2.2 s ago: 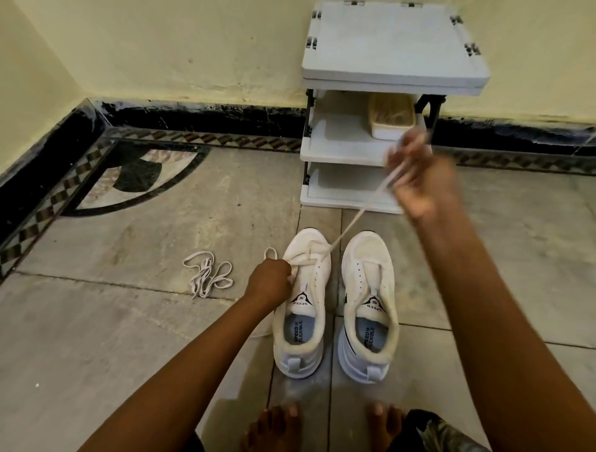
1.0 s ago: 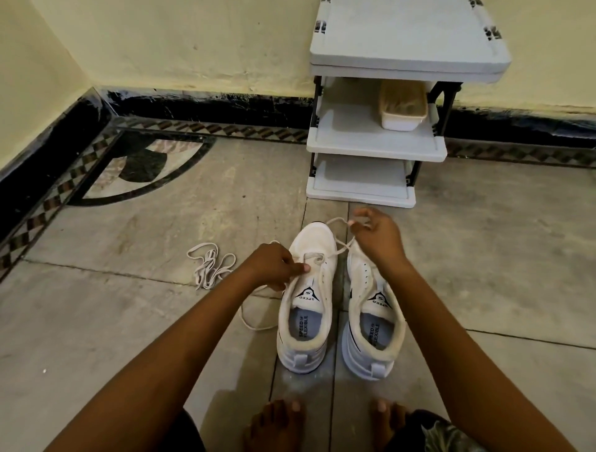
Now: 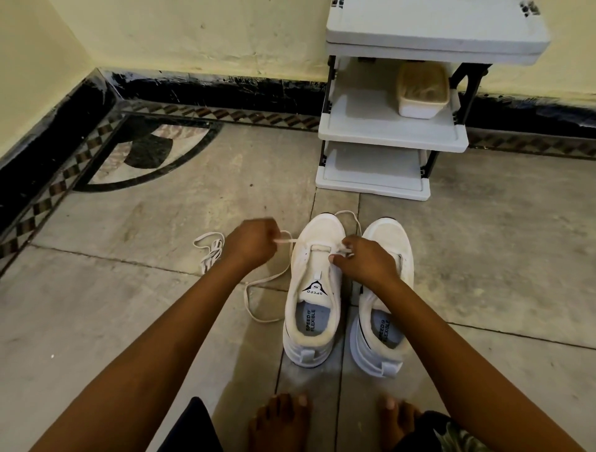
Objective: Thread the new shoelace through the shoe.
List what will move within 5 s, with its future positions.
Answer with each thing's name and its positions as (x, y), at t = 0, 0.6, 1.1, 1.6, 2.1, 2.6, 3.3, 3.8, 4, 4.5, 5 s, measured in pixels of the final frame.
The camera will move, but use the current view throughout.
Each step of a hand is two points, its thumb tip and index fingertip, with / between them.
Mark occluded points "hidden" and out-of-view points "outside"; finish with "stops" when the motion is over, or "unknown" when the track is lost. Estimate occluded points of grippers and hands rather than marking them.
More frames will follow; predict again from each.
white shoelace: (307, 244) (314, 248) (330, 217) hidden hidden hidden (325, 256) (325, 248) (323, 247) (320, 246) (309, 247)
left hand: (273, 242)/(278, 236) (270, 308)/(271, 311) (277, 39)/(284, 50) unknown
right hand: (330, 250)/(341, 240) (354, 232)/(348, 221) (410, 16)/(404, 11) unknown

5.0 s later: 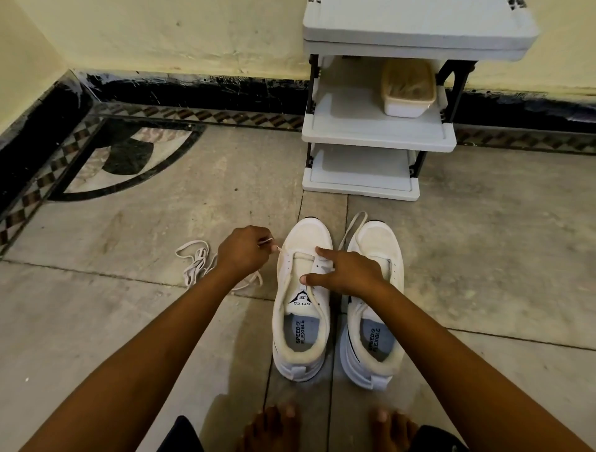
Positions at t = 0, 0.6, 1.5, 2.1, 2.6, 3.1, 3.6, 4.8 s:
white shoelace: (296, 253) (302, 258) hidden hidden (264, 38) (267, 263) (271, 259) (274, 245)
left hand: (273, 244)/(272, 247) (257, 146)/(267, 153) unknown
right hand: (298, 277)/(315, 244) (344, 164)/(335, 167) unknown

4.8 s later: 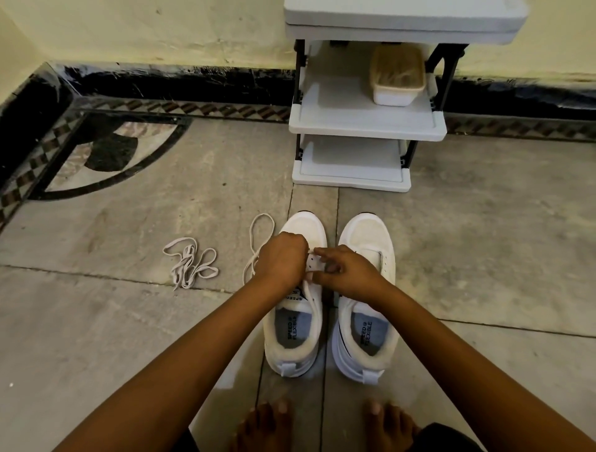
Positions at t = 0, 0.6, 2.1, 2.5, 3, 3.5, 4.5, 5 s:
white shoelace: (263, 240) (297, 249) (306, 246) (304, 253) (299, 255) (280, 254) (311, 250) (333, 241)
left hand: (298, 250)/(300, 252) (308, 254)/(305, 246) (281, 269)/(282, 272) (282, 269)/(281, 271) (236, 266)/(238, 269) (251, 252)/(257, 249) (277, 234)/(279, 225) (285, 261)/(285, 259)
right hand: (302, 272)/(309, 245) (316, 258)/(315, 253) (324, 204)/(322, 218) (317, 246)/(320, 252) (339, 227)/(347, 229) (296, 237)/(289, 212) (289, 239)/(284, 236) (299, 255)/(299, 260)

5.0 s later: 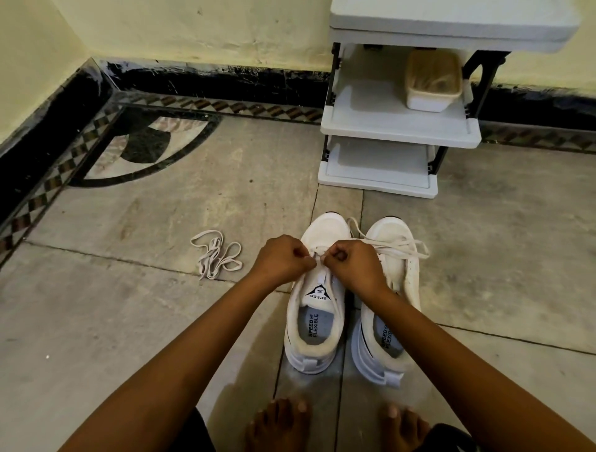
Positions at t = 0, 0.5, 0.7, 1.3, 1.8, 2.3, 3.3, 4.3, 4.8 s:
white shoelace: (359, 242) (363, 243) (361, 244) (309, 255) (315, 253) (319, 252) (314, 248) (334, 261) (340, 257)
left hand: (310, 258)/(310, 257) (297, 257)/(309, 257) (306, 251)/(312, 260) (233, 171)/(242, 180) (279, 193)/(277, 203) (300, 256)/(300, 249) (300, 245)/(294, 244) (324, 258)/(332, 255) (329, 254)/(329, 249)
right hand: (324, 254)/(323, 258) (319, 255)/(318, 259) (314, 254)/(312, 255) (307, 267)/(324, 229) (310, 270)/(327, 234) (311, 268)/(327, 231) (311, 268)/(327, 234) (340, 271)/(343, 271) (341, 265)/(337, 266)

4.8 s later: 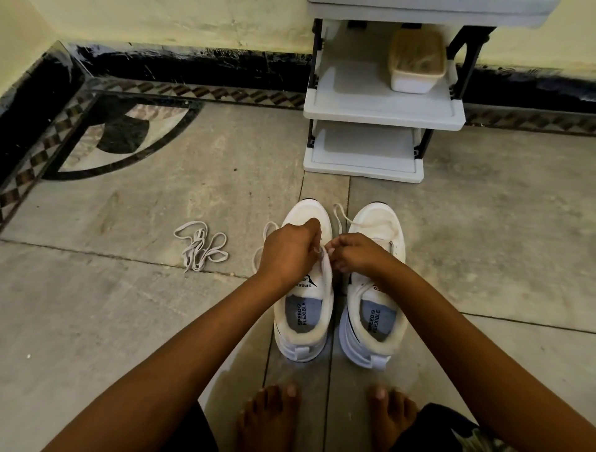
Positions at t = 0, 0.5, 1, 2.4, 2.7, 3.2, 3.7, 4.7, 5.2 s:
white shoelace: (326, 244) (328, 244) (320, 242) (318, 242) (318, 242) (322, 245) (336, 245) (349, 248) (343, 236)
left hand: (315, 242)/(315, 236) (314, 243)/(315, 233) (286, 263)/(282, 252) (292, 269)/(287, 259) (288, 266)/(285, 266) (289, 267)/(285, 267) (287, 263)/(280, 270) (297, 256)/(288, 259) (319, 215)/(326, 204)
right hand: (328, 253)/(324, 253) (324, 257)/(321, 251) (347, 218)/(349, 221) (326, 246)/(317, 232) (337, 241)/(333, 239) (324, 249)/(326, 248) (345, 219)/(365, 246) (389, 217)/(393, 218) (347, 174)/(354, 166)

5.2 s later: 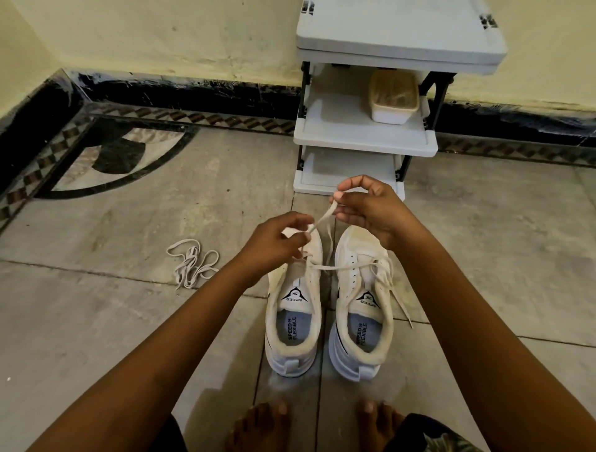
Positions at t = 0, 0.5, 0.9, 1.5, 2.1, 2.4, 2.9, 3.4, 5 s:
white shoelace: (331, 252) (321, 249) (303, 255) (305, 258) (299, 259) (296, 260) stops
left hand: (308, 232)/(315, 222) (268, 225)/(278, 225) (278, 230)/(291, 221) (286, 255)/(290, 242) (300, 279)/(286, 269) (269, 276)/(280, 270) (273, 273)/(282, 268) (273, 273)/(281, 268) (247, 239)/(242, 222)
right hand: (333, 194)/(339, 188) (349, 212)/(346, 209) (296, 241)/(290, 232) (302, 246)/(296, 252) (297, 258)/(293, 257) (292, 266)/(289, 265) (288, 260)/(291, 259) (289, 268)/(287, 270) (285, 277)/(300, 241)

